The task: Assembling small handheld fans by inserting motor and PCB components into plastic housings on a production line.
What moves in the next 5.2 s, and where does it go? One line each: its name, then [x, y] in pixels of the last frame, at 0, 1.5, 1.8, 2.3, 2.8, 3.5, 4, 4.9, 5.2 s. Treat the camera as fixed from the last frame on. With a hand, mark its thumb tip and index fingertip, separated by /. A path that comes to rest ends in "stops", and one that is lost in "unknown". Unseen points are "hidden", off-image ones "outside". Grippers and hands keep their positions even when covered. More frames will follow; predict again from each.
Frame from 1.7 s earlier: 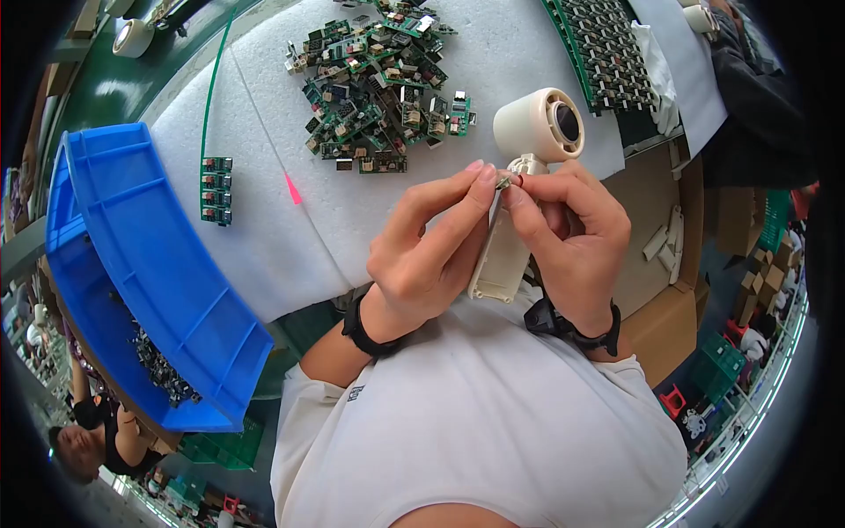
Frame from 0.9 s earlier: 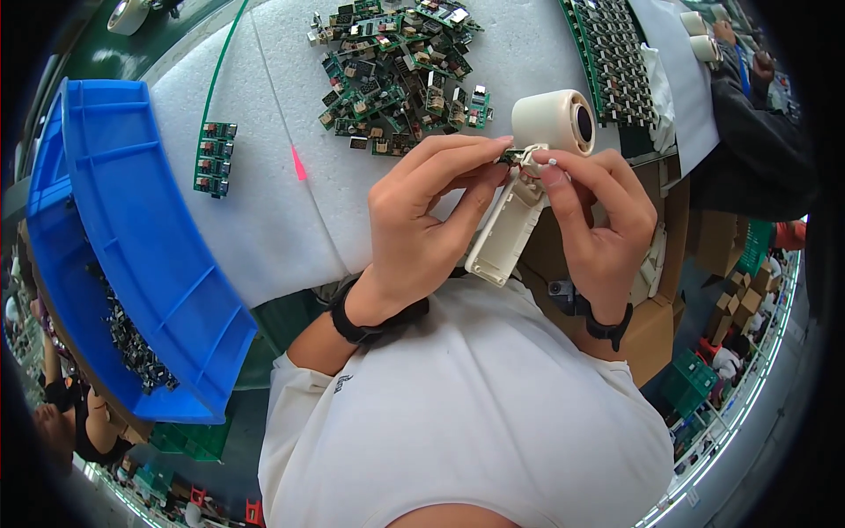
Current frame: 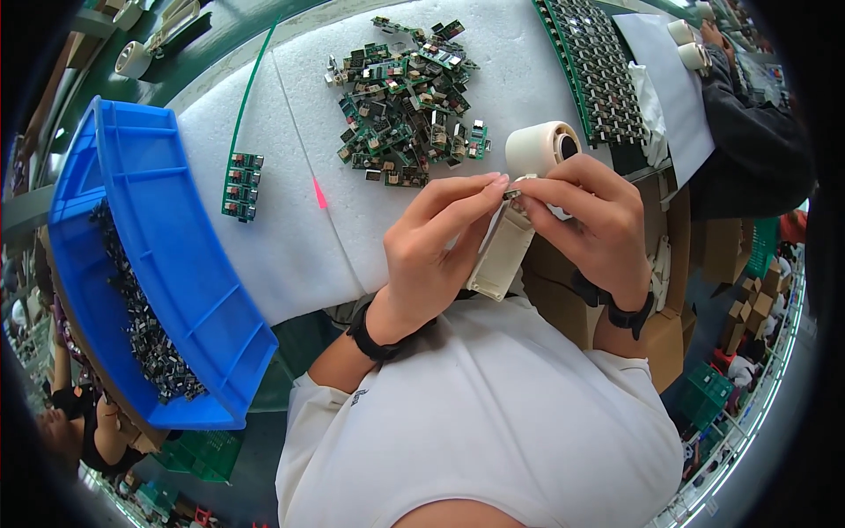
cream handheld fan housing: [533, 165] [503, 253] outside outside stops
cream handheld fan housing: hidden hidden hidden outside hidden [580, 188] [524, 156] [505, 157] [514, 156]
small green circuit board: [511, 194] hidden outside hidden hidden hidden hidden hidden hidden
small green circuit board: hidden hidden hidden hidden hidden [428, 193] [431, 193] [446, 193] [471, 190]
left hand: [485, 207]/[507, 182] [439, 321]/[455, 297] [341, 284]/[332, 250] [365, 315]/[372, 292] [382, 309]/[385, 291] [400, 206]/[411, 187] [429, 221]/[427, 194] [445, 214]/[446, 177] [457, 208]/[467, 175]
right hand: [533, 197]/[525, 184] [531, 227]/[502, 151] outside outside unknown

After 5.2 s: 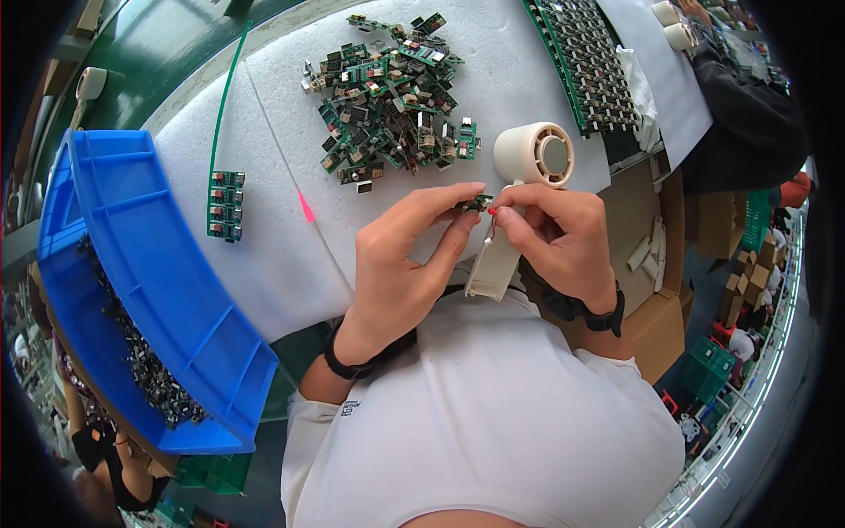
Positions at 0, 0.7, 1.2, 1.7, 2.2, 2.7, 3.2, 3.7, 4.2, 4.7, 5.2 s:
cream handheld fan housing: [526, 172] [541, 180] [537, 170] [550, 155] [559, 151] [556, 137] [547, 147] [541, 169] [534, 165] [527, 171] [535, 172]
small green circuit board: [477, 203] [491, 215] [471, 203] [477, 213] [486, 202] [493, 190] [508, 207] [515, 228] [502, 210] stops
left hand: [462, 223]/[471, 187] [478, 226]/[486, 201] [461, 215]/[463, 188] [467, 224]/[470, 195] [474, 211]/[479, 183] [480, 203]/[487, 173] [482, 219]/[506, 194] [487, 243]/[512, 217] [474, 227]/[494, 193] [471, 229]/[489, 198] [478, 222]/[496, 193]
right hand: [506, 212]/[502, 204] [531, 213]/[529, 214] [526, 239]/[511, 224] [519, 209]/[521, 190] [527, 208]/[534, 170] [522, 192]/[531, 158] [525, 211]/[542, 167] [528, 234]/[558, 206] [536, 235]/[540, 200] [514, 253]/[508, 244] [528, 214]/[521, 206]

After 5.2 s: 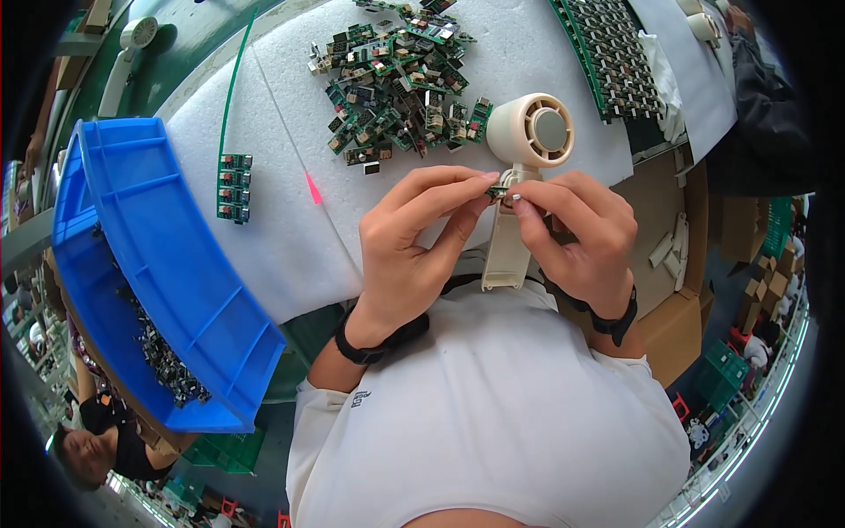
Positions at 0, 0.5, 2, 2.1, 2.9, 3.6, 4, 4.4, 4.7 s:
cream handheld fan housing: [527, 152] [524, 144] [535, 141] [534, 140] [496, 206] outside outside stops
small green circuit board: [498, 191] [493, 190] [494, 193] [492, 194] [486, 233] hidden hidden hidden hidden
left hand: [472, 208]/[489, 176] [464, 204]/[482, 175] [469, 209]/[488, 182] [468, 209]/[485, 182] [449, 278]/[472, 259] [313, 341]/[292, 335] [319, 263]/[310, 240] [341, 211]/[328, 182] [337, 180]/[323, 154]
right hand: [527, 200]/[518, 191] [516, 197]/[511, 185] [513, 188]/[517, 184] [509, 192]/[512, 186] [561, 133]/[573, 38] outside outside outside outside

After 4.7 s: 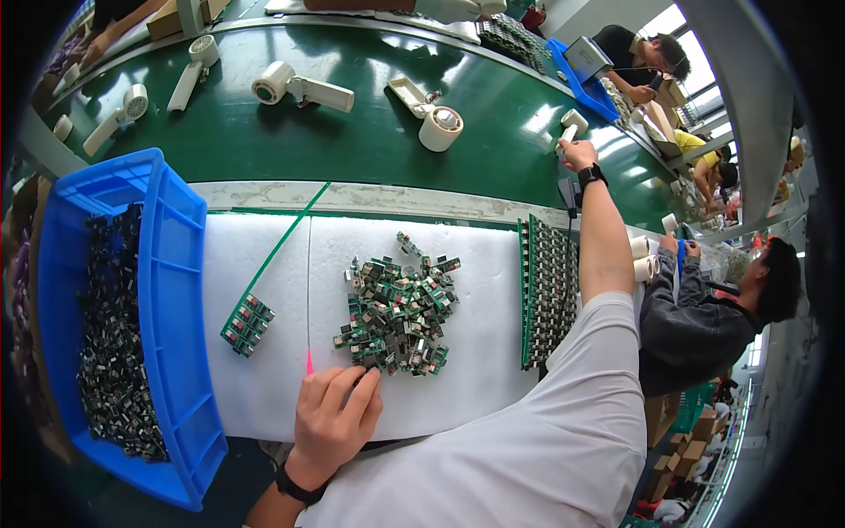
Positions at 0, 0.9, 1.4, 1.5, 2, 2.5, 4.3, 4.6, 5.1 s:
cream handheld fan housing: [572, 127] [493, 356] [465, 376] [465, 375] [470, 372] [481, 377] [461, 383] [454, 385] [447, 395]
small green circuit board: hidden hidden [421, 409] [424, 409] [436, 409] [450, 408] [430, 407] [420, 409] [414, 418]
left hand: [366, 387]/[371, 375] [371, 398]/[379, 386] [407, 412]/[416, 401] [424, 429]/[435, 418] [435, 431]/[449, 421] [440, 415]/[451, 401] [414, 415]/[426, 400] [407, 412]/[418, 398] [391, 423]/[406, 411]
right hand: [555, 135]/[563, 148] [490, 427]/[502, 435] [436, 416]/[439, 406] [442, 410]/[439, 399] [446, 402]/[448, 388] [464, 410]/[460, 400] [438, 411]/[440, 405] [431, 411]/[433, 407] [421, 423]/[422, 417]

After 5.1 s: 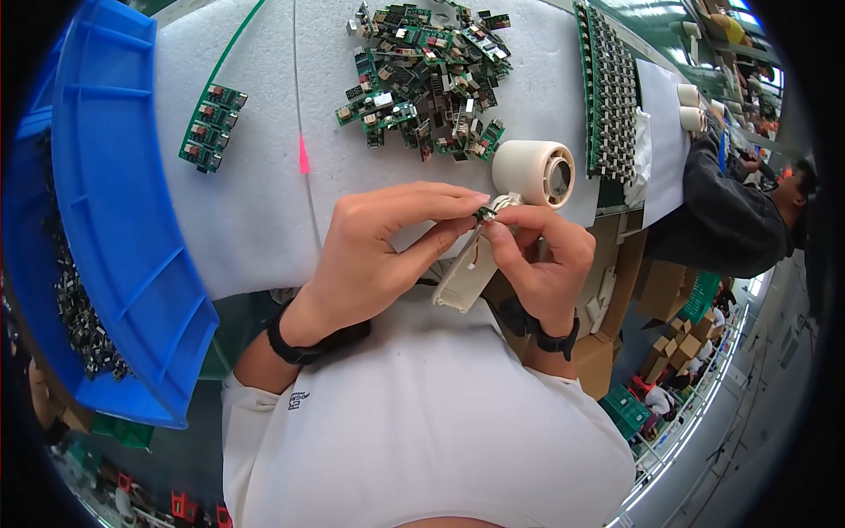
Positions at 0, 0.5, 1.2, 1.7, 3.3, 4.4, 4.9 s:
cream handheld fan housing: [522, 187] [520, 201] [529, 199] [540, 201] [562, 207] [603, 174] [651, 197]
small green circuit board: [485, 214] [491, 232] [490, 217] [496, 218] [512, 238] [544, 213] hidden
left hand: [446, 224]/[475, 198] [449, 244]/[483, 221] [455, 232]/[487, 208] [460, 233]/[489, 207] unknown
right hand: [493, 225]/[497, 214] [495, 243]/[498, 228] [495, 244]/[507, 228] [501, 247]/[516, 235] [524, 242]/[532, 235] [542, 228]/[558, 217] [627, 204]/[642, 95]

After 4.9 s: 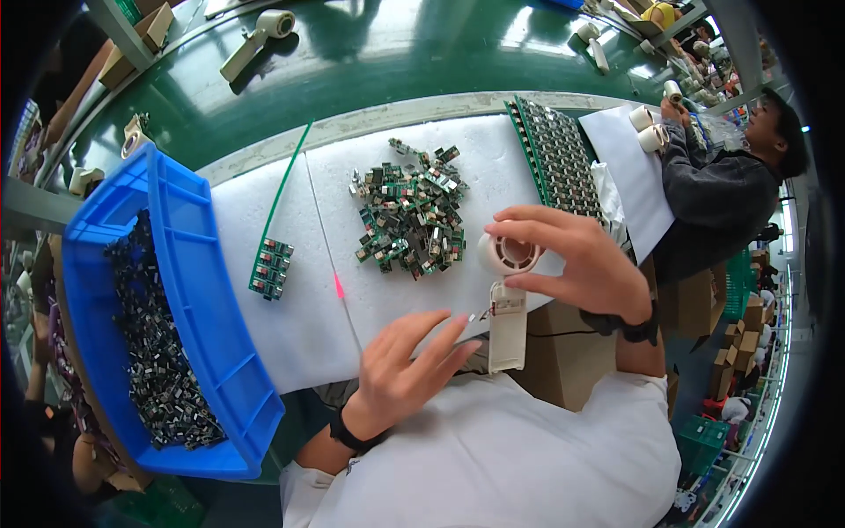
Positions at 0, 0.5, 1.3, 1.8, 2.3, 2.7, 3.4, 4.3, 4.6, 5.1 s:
cream handheld fan housing: [510, 271] [454, 33] [454, 33] [454, 33] [454, 33] [454, 33] hidden hidden hidden hidden
small pink plastic pick: [338, 286] [340, 287] [365, 298] [388, 327] [481, 265] [513, 267] [484, 256] [504, 263] [485, 259] [483, 266]
left hand: [443, 336]/[452, 315] [331, 326]/[323, 316] [345, 327]/[334, 316] [392, 376]/[379, 366] [443, 331]/[436, 306] [402, 336]/[397, 321] [401, 316]/[395, 305] [386, 290]/[382, 279] [390, 296]/[387, 286] [390, 299]/[386, 292]
right hand: [515, 275]/[497, 213] [493, 122]/[492, 88] [378, 324]/[371, 308] [414, 377]/[416, 366] [513, 291]/[521, 275] [496, 293]/[501, 285] [503, 268]/[505, 263] [481, 244]/[482, 236] [486, 255]/[487, 248] [483, 266]/[486, 259]

